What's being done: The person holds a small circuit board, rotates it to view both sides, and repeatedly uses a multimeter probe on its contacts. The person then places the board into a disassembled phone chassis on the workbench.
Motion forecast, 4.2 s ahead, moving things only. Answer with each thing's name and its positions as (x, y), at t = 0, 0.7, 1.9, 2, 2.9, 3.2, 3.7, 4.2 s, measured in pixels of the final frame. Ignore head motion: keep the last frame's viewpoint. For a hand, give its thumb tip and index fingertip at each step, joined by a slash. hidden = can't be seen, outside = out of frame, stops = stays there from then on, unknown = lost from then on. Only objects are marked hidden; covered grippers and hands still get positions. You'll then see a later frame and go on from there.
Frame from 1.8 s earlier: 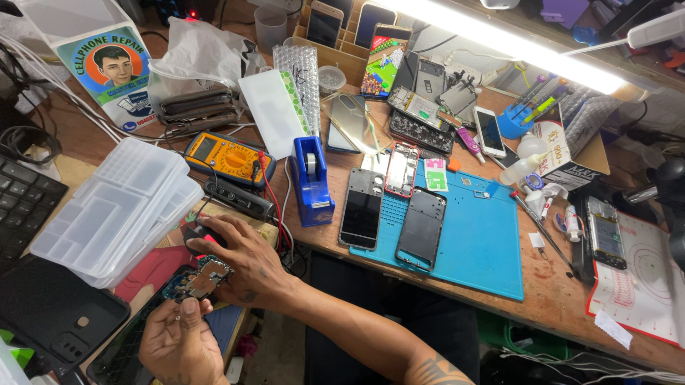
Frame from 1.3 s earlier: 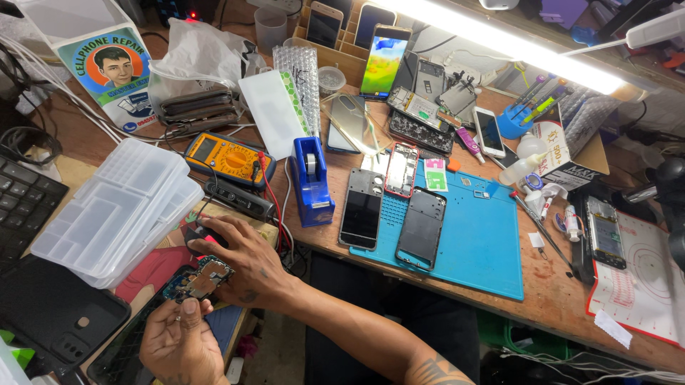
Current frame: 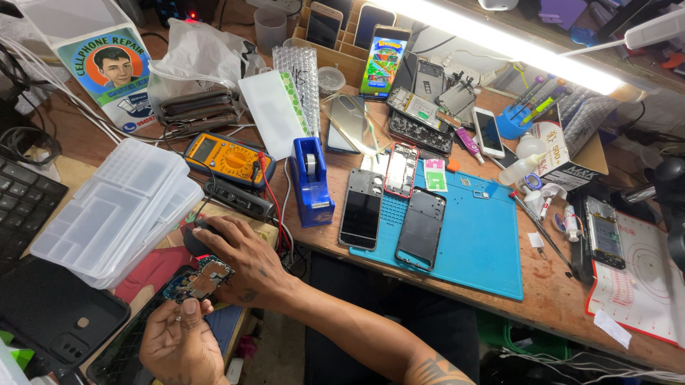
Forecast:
small circuit board with copper shield: (207, 278) (207, 279) (206, 280) (206, 280) (206, 280) (206, 279) (228, 274) (397, 235)
left hand: (188, 300)/(184, 298) (189, 301)/(184, 299) (189, 302)/(183, 299) (189, 303)/(183, 300) (188, 302)/(183, 299) (187, 303)/(182, 301) (212, 296)/(202, 294) (380, 248)/(374, 241)
right hand: (212, 284)/(196, 230) (207, 284)/(196, 236) (209, 285)/(191, 245) (209, 285)/(190, 246) (219, 284)/(195, 241) (219, 284)/(193, 239) (256, 253)/(257, 220) (432, 232)/(424, 213)

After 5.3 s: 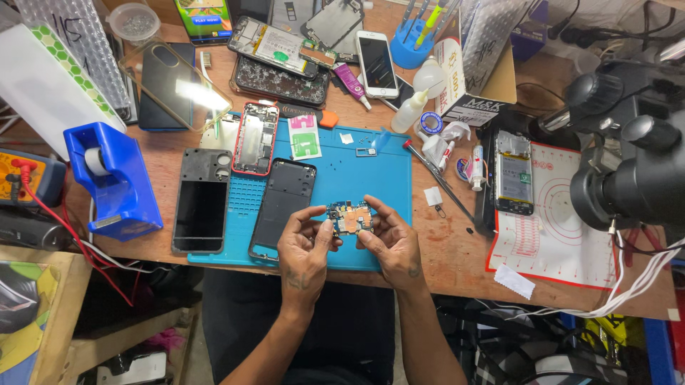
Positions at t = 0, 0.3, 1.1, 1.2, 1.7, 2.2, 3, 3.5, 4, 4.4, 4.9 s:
small circuit board with copper shield: (349, 218) (349, 215) (349, 210) (349, 209) (352, 210) (346, 211) (350, 211) (370, 200) (374, 191) (359, 194) (360, 194)
left hand: (329, 223)/(327, 207) (329, 219)/(326, 205) (325, 222)/(325, 199) (325, 221)/(325, 199) (327, 220)/(328, 198) (338, 221)/(322, 192) (348, 218)/(335, 195) (366, 207)/(354, 201) (367, 209)/(376, 202) (339, 192)/(359, 192) (340, 195)/(355, 186)
right hand: (362, 234)/(366, 199) (358, 232)/(366, 198) (359, 228)/(368, 196) (360, 228)/(368, 195) (361, 228)/(370, 195) (354, 230)/(366, 196) (355, 227)/(368, 191) (375, 217)/(390, 196) (363, 223)/(373, 205) (370, 214)/(392, 189) (369, 212)/(385, 189)

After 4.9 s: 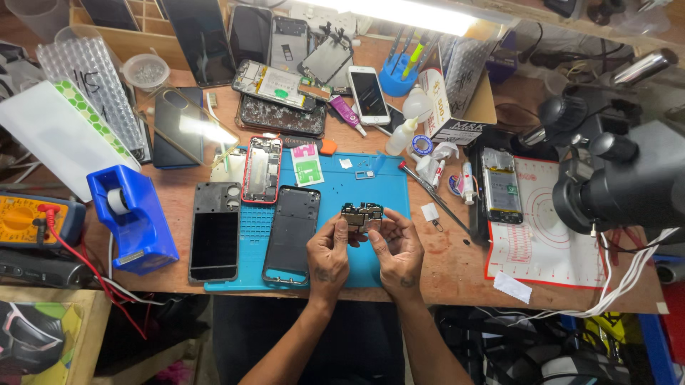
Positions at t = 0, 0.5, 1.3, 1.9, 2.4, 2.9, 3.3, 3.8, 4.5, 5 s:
small circuit board with copper shield: (362, 217) (362, 216) (363, 215) (363, 215) (362, 215) (362, 215) (362, 216) (362, 216) (362, 216) (375, 222)
left hand: (344, 220)/(356, 211) (342, 225)/(351, 206) (343, 225)/(351, 206) (343, 226)/(351, 207) (344, 227)/(351, 208) (344, 227)/(351, 208) (343, 228)/(351, 208) (343, 228)/(351, 209) (345, 229)/(351, 209) (377, 246)/(376, 219)

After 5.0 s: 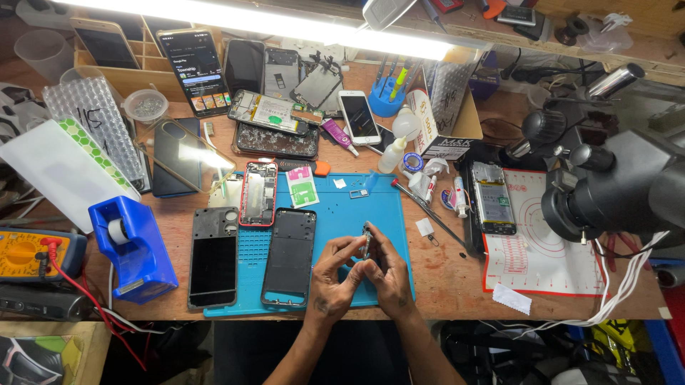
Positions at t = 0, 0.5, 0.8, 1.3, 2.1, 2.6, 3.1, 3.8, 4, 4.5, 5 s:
small circuit board with copper shield: (367, 242) (384, 235) (381, 236) (381, 236) (382, 236) (382, 235) (381, 234) (383, 234) (383, 236) stops
left hand: (370, 265)/(368, 238) (342, 254)/(348, 242) (343, 254)/(350, 243) (344, 254)/(352, 244) (352, 260)/(354, 242) (353, 261)/(354, 241) (355, 260)/(353, 237) (356, 261)/(354, 239) stops
right hand: (370, 265)/(370, 229) (412, 234)/(371, 235) (412, 232)/(370, 233) (412, 232)/(370, 235) (413, 233)/(372, 235) (413, 232)/(372, 233) (412, 233)/(368, 234) (413, 236)/(370, 234) (413, 236)/(371, 232) (415, 240)/(377, 231) (415, 242)/(378, 231)

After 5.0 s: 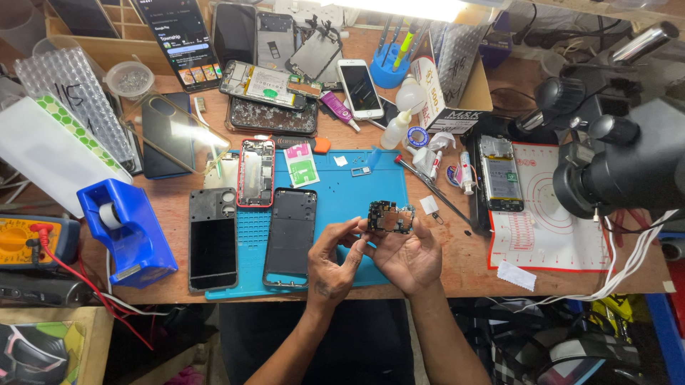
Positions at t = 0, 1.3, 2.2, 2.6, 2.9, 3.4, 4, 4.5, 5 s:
small circuit board with copper shield: (391, 218) (393, 216) (393, 217) (394, 216) (376, 216) (358, 219) (355, 222) (383, 217) (408, 212)
left hand: (365, 242)/(361, 220) (366, 242)/(362, 220) (366, 242)/(363, 222) (364, 242)/(361, 220) (366, 241)/(363, 221) (340, 229)/(348, 220) (337, 231)/(346, 221) (348, 242)/(361, 226) (340, 237)/(356, 228)
right hand: (422, 220)/(383, 209) (424, 217)/(380, 210) (425, 216)/(384, 209) (423, 220)/(383, 208) (354, 237)/(393, 196) (346, 253)/(378, 202) (358, 245)/(375, 207) (405, 231)/(373, 213) (440, 221)/(392, 210)

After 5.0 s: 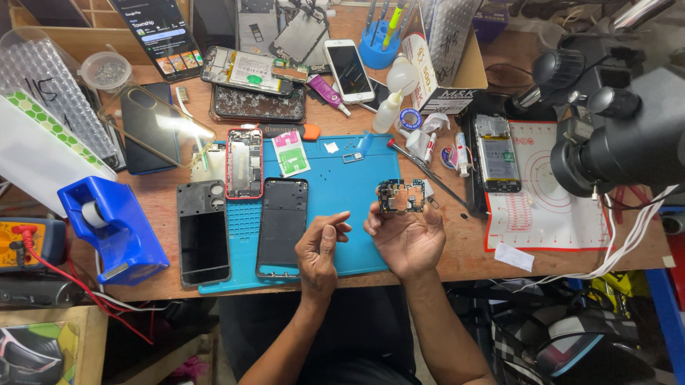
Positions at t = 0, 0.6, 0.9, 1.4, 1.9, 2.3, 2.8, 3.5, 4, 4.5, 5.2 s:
small circuit board with copper shield: (400, 198) (400, 198) (399, 198) (395, 199) (362, 216) (324, 215) (280, 184) (283, 186) (282, 187) (281, 191) (278, 193)
left hand: (331, 226)/(348, 217) (332, 227)/(351, 218) (334, 227)/(352, 219) (332, 227)/(351, 219) (332, 223)/(342, 219) (298, 215)/(304, 224) (258, 186)/(266, 196) (258, 195)/(263, 201) (258, 197)/(262, 204) (258, 199)/(261, 206) (253, 200)/(262, 197)
right hand: (434, 206)/(384, 196) (432, 207)/(384, 196) (432, 208)/(383, 197) (429, 207)/(381, 197) (403, 223)/(356, 220) (352, 220)/(332, 218) (305, 183)/(298, 165) (311, 186)/(304, 169) (310, 190)/(301, 170) (305, 203)/(299, 172) (305, 205)/(297, 176)

